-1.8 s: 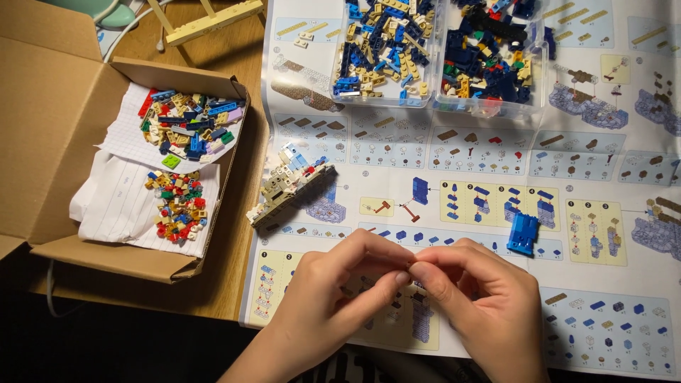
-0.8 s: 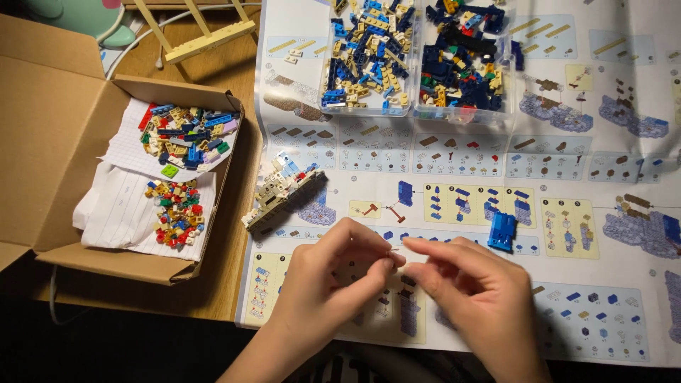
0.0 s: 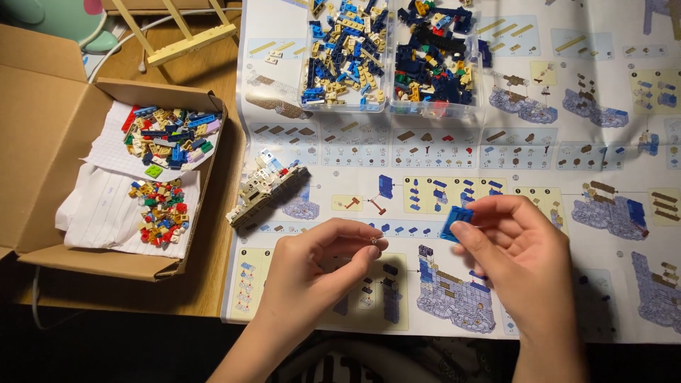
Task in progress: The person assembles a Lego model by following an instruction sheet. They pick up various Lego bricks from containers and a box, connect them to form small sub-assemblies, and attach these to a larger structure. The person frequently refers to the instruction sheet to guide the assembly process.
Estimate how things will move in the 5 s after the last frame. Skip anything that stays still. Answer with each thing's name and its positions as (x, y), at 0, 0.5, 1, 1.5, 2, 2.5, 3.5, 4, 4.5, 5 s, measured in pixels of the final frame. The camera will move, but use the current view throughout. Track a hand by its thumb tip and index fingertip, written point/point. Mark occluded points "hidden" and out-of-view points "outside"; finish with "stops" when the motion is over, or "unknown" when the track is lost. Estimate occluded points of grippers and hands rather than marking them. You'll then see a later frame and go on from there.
blue Lego panel sub-assembly: (456, 222) (416, 224) (415, 231) (414, 229) (414, 257) (419, 238) (438, 224) (435, 232) stops
small brown Lego rod piece: (373, 239) (388, 241) (388, 240) (380, 242) (377, 274) (410, 269) (431, 255) (430, 258) stops
left hand: (373, 252)/(379, 243) (385, 253)/(389, 244) (383, 251)/(389, 244) (379, 256)/(388, 241) (373, 280)/(369, 271) (396, 268)/(399, 256) (414, 244)/(417, 238) (415, 251)/(415, 243) (411, 248)/(412, 241) (407, 250)/(411, 241)
right hand: (456, 229)/(470, 213) (422, 225)/(433, 214) (415, 238)/(435, 227) (417, 238)/(424, 215) (418, 257)/(423, 242) (423, 243)/(424, 231) (439, 234)/(442, 216) (435, 240)/(441, 222) (431, 245)/(433, 221) (428, 252)/(429, 228)

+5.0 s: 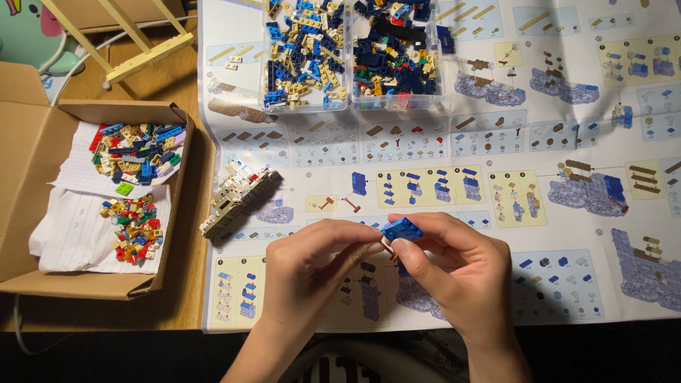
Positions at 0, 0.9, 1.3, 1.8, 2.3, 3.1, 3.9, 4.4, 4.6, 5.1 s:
blue Lego panel sub-assembly: (401, 230) (403, 239) (413, 233) (416, 259) (408, 234) (386, 214) (385, 215) (393, 223) (393, 224) (388, 217)
left hand: (374, 248)/(376, 239) (375, 251)/(377, 244) (381, 252)/(377, 240) (378, 259)/(379, 233) (382, 258)/(391, 241) (368, 238)/(375, 230) (368, 242)/(373, 233) stops
right hand: (398, 247)/(398, 223) (395, 257)/(399, 231) (410, 249)/(413, 220) (405, 265)/(418, 255) (404, 252)/(403, 217) (385, 239)/(389, 231) (382, 240)/(383, 235) (392, 246)/(395, 244) (392, 251)/(395, 244) (393, 241)/(394, 237)

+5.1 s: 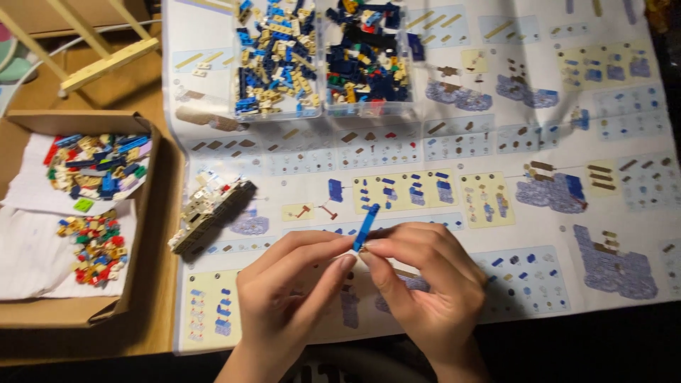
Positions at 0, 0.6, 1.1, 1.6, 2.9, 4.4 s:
blue Lego panel sub-assembly: (366, 226) (361, 228) (344, 226) (360, 230) (352, 234) (329, 221)
small brown Lego rod piece: (363, 252) (352, 251) (345, 251) (359, 258) (361, 258) (350, 245)
left hand: (349, 262)/(351, 244) (342, 265)/(340, 241) (321, 252)/(315, 234) (339, 254)/(344, 243) (342, 264)/(343, 226) (330, 254)/(324, 218)

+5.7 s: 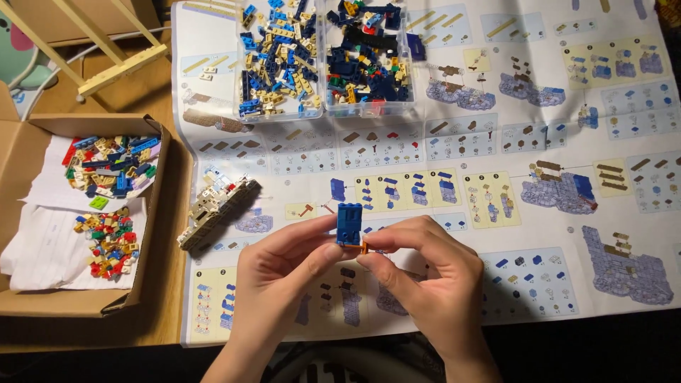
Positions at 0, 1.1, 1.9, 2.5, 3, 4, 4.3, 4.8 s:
blue Lego panel sub-assembly: (349, 223) (343, 219) (337, 219) (343, 221) (329, 234) (315, 230) (318, 229) (341, 240)
small brown Lego rod piece: (356, 248) (353, 246) (349, 246) (351, 248) (335, 262) (328, 257) (329, 256) (347, 268)
left hand: (336, 251)/(338, 218) (327, 238)/(338, 211) (325, 239)/(334, 214) (326, 239)/(333, 215) (311, 254)/(321, 221) (298, 251)/(310, 221) (300, 250)/(312, 221) (312, 262)/(323, 231)
right hand: (363, 256)/(370, 243) (357, 261)/(365, 248) (356, 255)/(366, 244) (382, 240)/(373, 211) (358, 242)/(349, 222) (327, 269)/(338, 254) (330, 267)/(340, 253) (356, 253)/(356, 219)

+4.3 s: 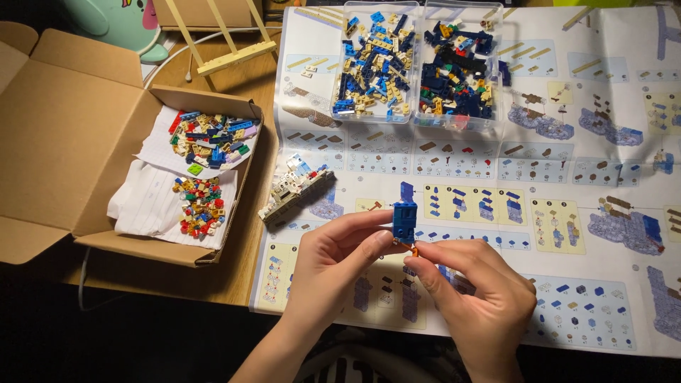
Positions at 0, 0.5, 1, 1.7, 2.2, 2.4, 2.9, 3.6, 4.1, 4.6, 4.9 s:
blue Lego panel sub-assembly: (404, 222) (421, 237) (450, 225) (471, 240) (478, 241) (498, 235) (493, 231) (490, 245) (531, 230) (560, 212) (562, 211)
small brown Lego rod piece: (411, 249) (424, 263) (441, 250) (466, 267) (471, 274) hidden hidden hidden hidden hidden hidden
tan and white Lego model: (296, 191) (296, 191) (310, 177) (432, 235) (431, 225) (446, 216) (439, 210) (445, 215) (498, 194) (523, 173) (514, 171)
left hand: (387, 238)/(397, 214) (398, 251)/(408, 225) (304, 212)/(310, 170) (440, 274)/(450, 266) (450, 266)/(473, 266) (459, 250)/(444, 220) (445, 246)/(431, 226) (467, 257)/(461, 215) (519, 242)/(519, 197) (537, 213)/(547, 182) (526, 214)/(529, 192)
right hand: (409, 259)/(421, 248) (432, 251)/(430, 221) (456, 234)/(458, 220) (474, 252)/(473, 233) (476, 263)/(479, 238) (488, 256)/(500, 230) (483, 248)/(493, 230) (480, 262)/(473, 244) (519, 247)/(511, 236) (548, 220)/(540, 227) (551, 220)/(543, 228)

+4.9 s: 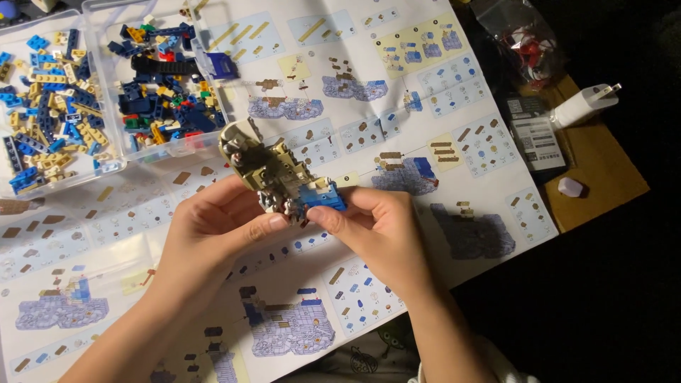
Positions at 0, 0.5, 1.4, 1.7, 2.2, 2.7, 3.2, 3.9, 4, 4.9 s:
tan and white Lego model: (269, 172) (271, 175) (280, 173) (276, 174) (274, 171) (274, 173) (280, 174) (288, 167) (285, 166) (292, 174)
left hand: (284, 222)/(287, 192) (286, 227)/(266, 215) (278, 220)/(272, 190) (276, 219)/(266, 190) (275, 217)/(272, 189) (281, 221)/(277, 203) (287, 225)/(287, 209) (279, 227)/(277, 188) (280, 229)/(276, 189) (283, 236)/(281, 196)
right hand: (312, 215)/(316, 222) (316, 219)/(316, 223) (343, 204)/(318, 234) (333, 198)/(315, 218) (330, 199)/(312, 204) (319, 211)/(312, 214) (315, 217)/(309, 205) (315, 214)/(313, 205) (314, 215)/(313, 205) (316, 222)/(319, 216)

